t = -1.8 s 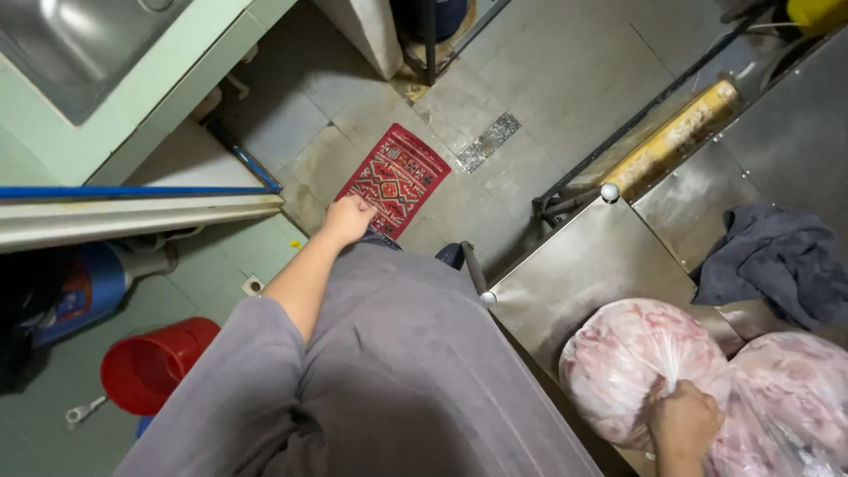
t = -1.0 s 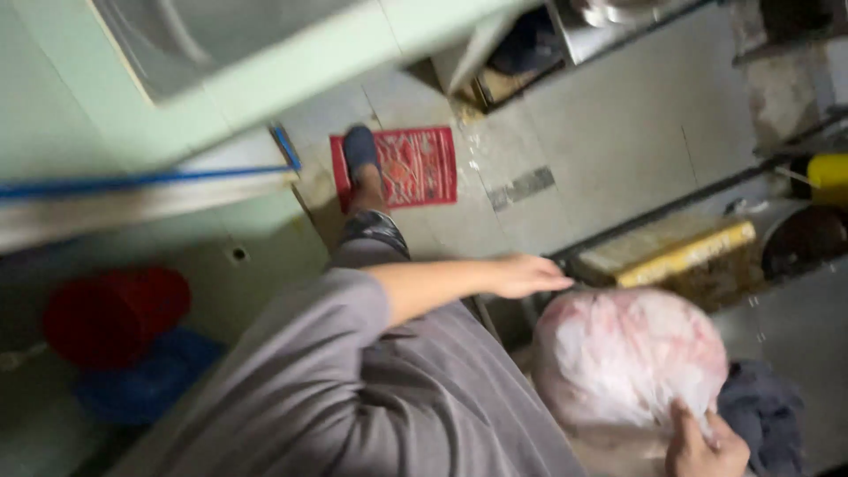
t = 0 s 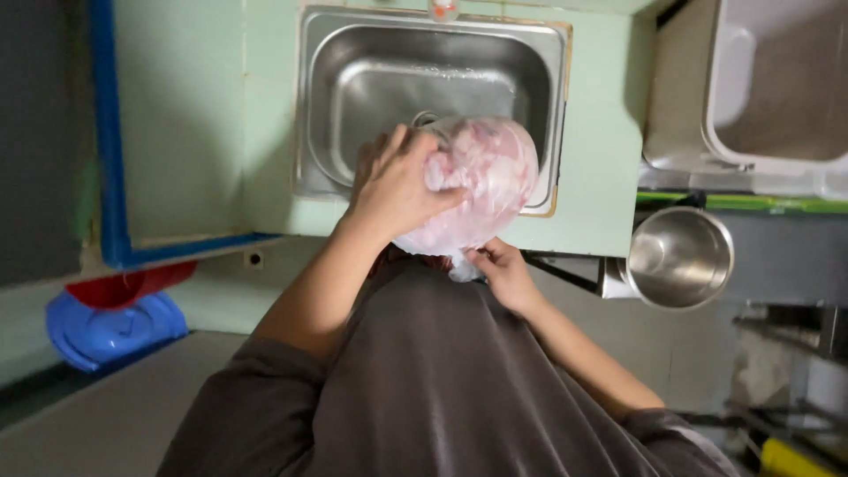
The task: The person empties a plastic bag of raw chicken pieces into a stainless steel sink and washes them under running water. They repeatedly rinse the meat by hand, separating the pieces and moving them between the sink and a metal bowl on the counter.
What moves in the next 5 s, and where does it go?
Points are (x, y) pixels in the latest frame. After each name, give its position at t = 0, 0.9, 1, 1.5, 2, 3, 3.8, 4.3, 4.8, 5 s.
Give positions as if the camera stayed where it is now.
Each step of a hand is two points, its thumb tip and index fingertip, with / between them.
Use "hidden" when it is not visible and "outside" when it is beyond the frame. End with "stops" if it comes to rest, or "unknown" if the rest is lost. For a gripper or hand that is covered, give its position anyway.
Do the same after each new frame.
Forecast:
clear plastic bag: (470, 186) (447, 196) (445, 195) (451, 197) (448, 208) (445, 215) (440, 211) (447, 214) (455, 185) (457, 177)
left hand: (467, 198)/(433, 153) (454, 178)/(433, 156) (450, 179)/(431, 151) (436, 168)/(429, 159) (483, 176)/(446, 152) (435, 160)/(432, 152) (422, 154)/(426, 154) (464, 184)/(455, 154) (427, 126)/(426, 115) (432, 130)/(425, 111)
right hand: (466, 252)/(461, 244) (471, 184)/(476, 126) (468, 181)/(475, 127) (486, 159)/(485, 136) (489, 179)/(479, 146) (471, 183)/(473, 176) (461, 226)/(456, 208) (464, 233)/(467, 226) (443, 232)/(468, 200) (446, 217)/(465, 216)

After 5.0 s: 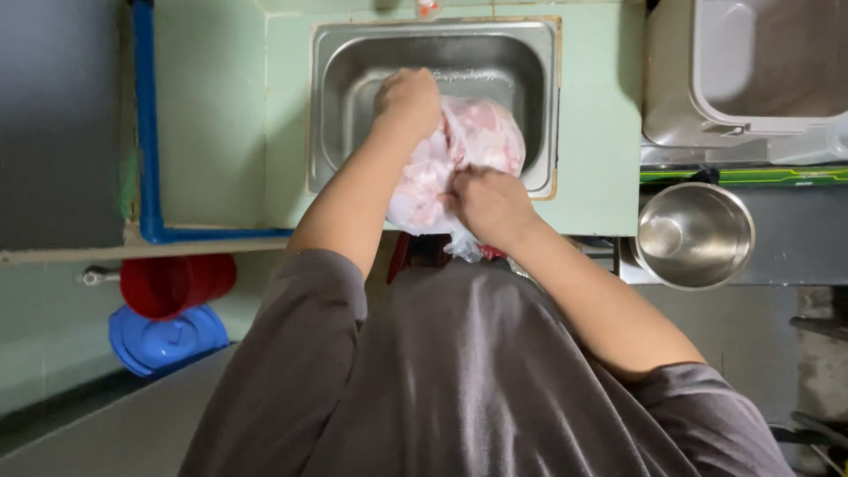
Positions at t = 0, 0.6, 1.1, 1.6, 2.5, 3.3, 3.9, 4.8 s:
clear plastic bag: (454, 162) (452, 182) (457, 177) (458, 180) (375, 160) (357, 150) (360, 157) (368, 164)
raw chicken pieces: hidden hidden hidden hidden (369, 139) (343, 125) (351, 148) (364, 131)
left hand: (429, 122)/(423, 105) (448, 130)/(501, 109) (476, 191)/(517, 140) (483, 122)/(483, 135) (356, 101)/(347, 117) (315, 86)/(316, 92) (381, 136)/(396, 120) (411, 100)/(401, 94)
right hand: (443, 197)/(462, 197) (456, 246)/(476, 255) (471, 222)/(488, 231) (476, 228)/(491, 241) (375, 200)/(391, 149) (351, 206)/(368, 175) (352, 227)/(383, 207) (360, 223)/(389, 204)

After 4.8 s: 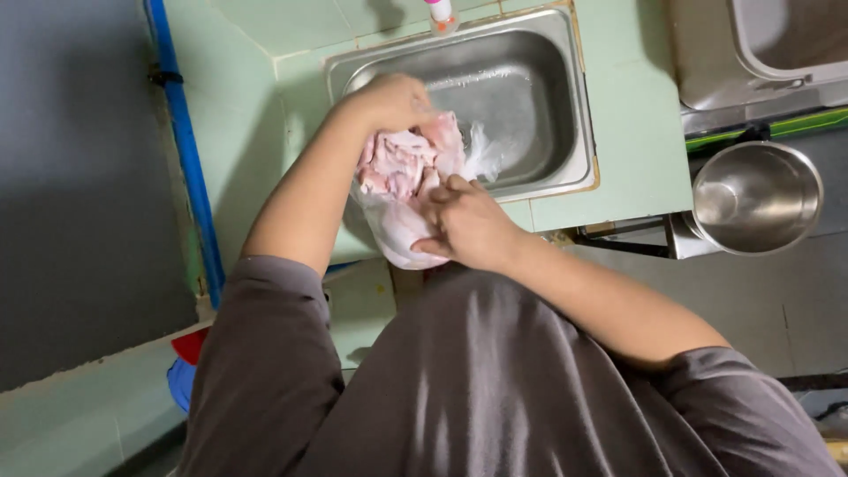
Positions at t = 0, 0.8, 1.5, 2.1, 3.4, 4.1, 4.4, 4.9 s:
clear plastic bag: (411, 193) (414, 186) (430, 175) (454, 177) (460, 184) (446, 182) (450, 178) (447, 168)
raw chicken pieces: (401, 162) (404, 151) (438, 120) (476, 107) (483, 96) (465, 91) stops
left hand: (441, 120)/(427, 116) (395, 95)/(387, 96) (418, 96)/(414, 105) (430, 166)/(405, 141) (439, 162)/(418, 175) (434, 177)/(404, 159) (430, 175)/(399, 168) (424, 180)/(391, 163)
right hand: (416, 255)/(442, 231) (424, 249)/(449, 230) (464, 213)/(498, 178) (489, 181)/(527, 148) (483, 165)/(514, 129) (452, 116)/(445, 128) (494, 105)/(492, 124) (482, 173)/(503, 150)

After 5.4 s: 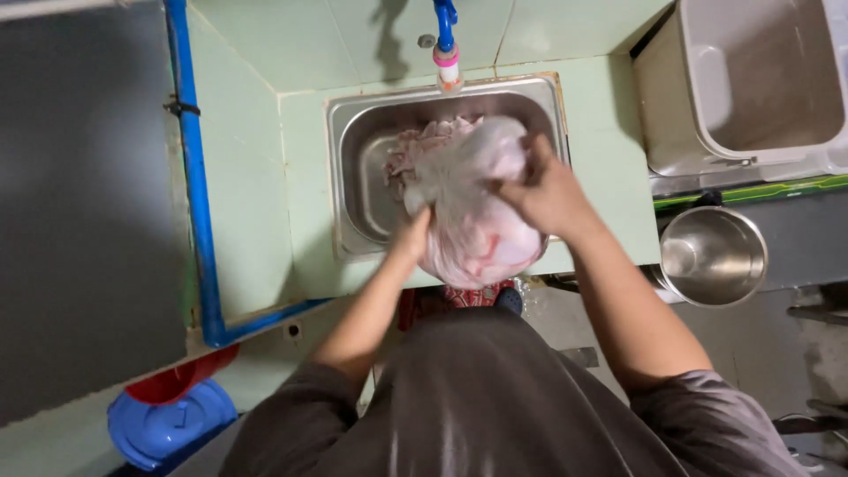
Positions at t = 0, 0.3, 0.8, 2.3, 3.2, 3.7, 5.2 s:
clear plastic bag: (477, 205) (496, 234) (508, 221) (465, 153) (471, 122) (463, 117) (462, 74)
raw chicken pieces: (427, 152) (446, 164) (440, 179) (460, 221) (469, 239) (492, 240) (492, 240)
left hand: (430, 198)/(410, 202) (473, 241)/(427, 229) (489, 261)/(443, 215) (413, 152)/(401, 143) (461, 99)/(440, 73) (462, 77)/(448, 69) (414, 69)/(427, 32)
right hand: (485, 187)/(515, 150) (530, 199)/(539, 185) (563, 186)/(561, 189) (519, 111)/(529, 100) (505, 65)/(517, 54) (509, 69)/(520, 77) (511, 87)/(528, 78)

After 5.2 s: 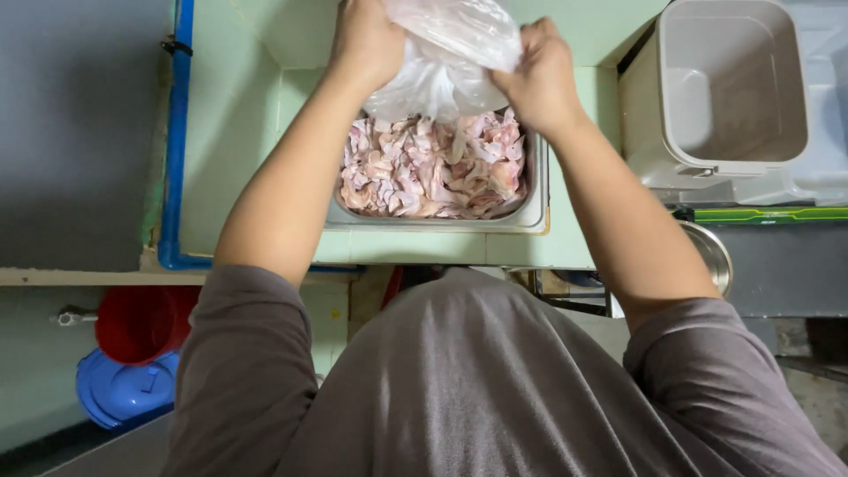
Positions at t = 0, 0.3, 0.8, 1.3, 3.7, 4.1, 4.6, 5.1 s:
clear plastic bag: (443, 56) (474, 60) (498, 106) (492, 153) hidden hidden hidden hidden
raw chicken pieces: (432, 164) (432, 164) (432, 164) (432, 164) (432, 164) (432, 164) (403, 92) (429, 103)
left hand: (400, 46)/(416, 15) (483, 73)/(509, 25) (445, 96)/(457, 96) (452, 154)/(463, 153) (410, 260)/(407, 274) (429, 167)/(424, 182) (427, 175)/(432, 160) (456, 92)/(449, 104)
right hand: (486, 72)/(501, 64) (424, 114)/(447, 38) (467, 150)/(486, 97) (490, 149)/(491, 135) (478, 8)/(477, 9) (450, 68)/(434, 64) (489, 113)/(485, 116) (510, 187)/(510, 194)

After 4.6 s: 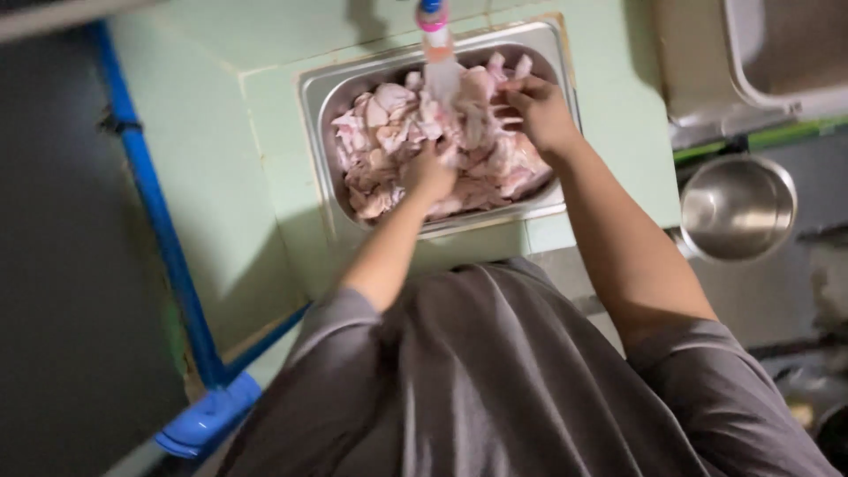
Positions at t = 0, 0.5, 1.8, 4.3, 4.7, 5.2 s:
raw chicken pieces: (437, 139) (453, 146) (448, 145) (438, 146) (431, 146) (431, 140)
left hand: (443, 167)/(442, 147) (461, 69)/(454, 84) (447, 95)/(428, 86) (433, 164)/(425, 162) (423, 206)/(413, 181) (419, 208)/(416, 192)
right hand: (508, 91)/(504, 96) (541, 165)/(541, 172) (454, 54)/(476, 22) outside (506, 163)/(505, 143) (492, 189)/(489, 157)

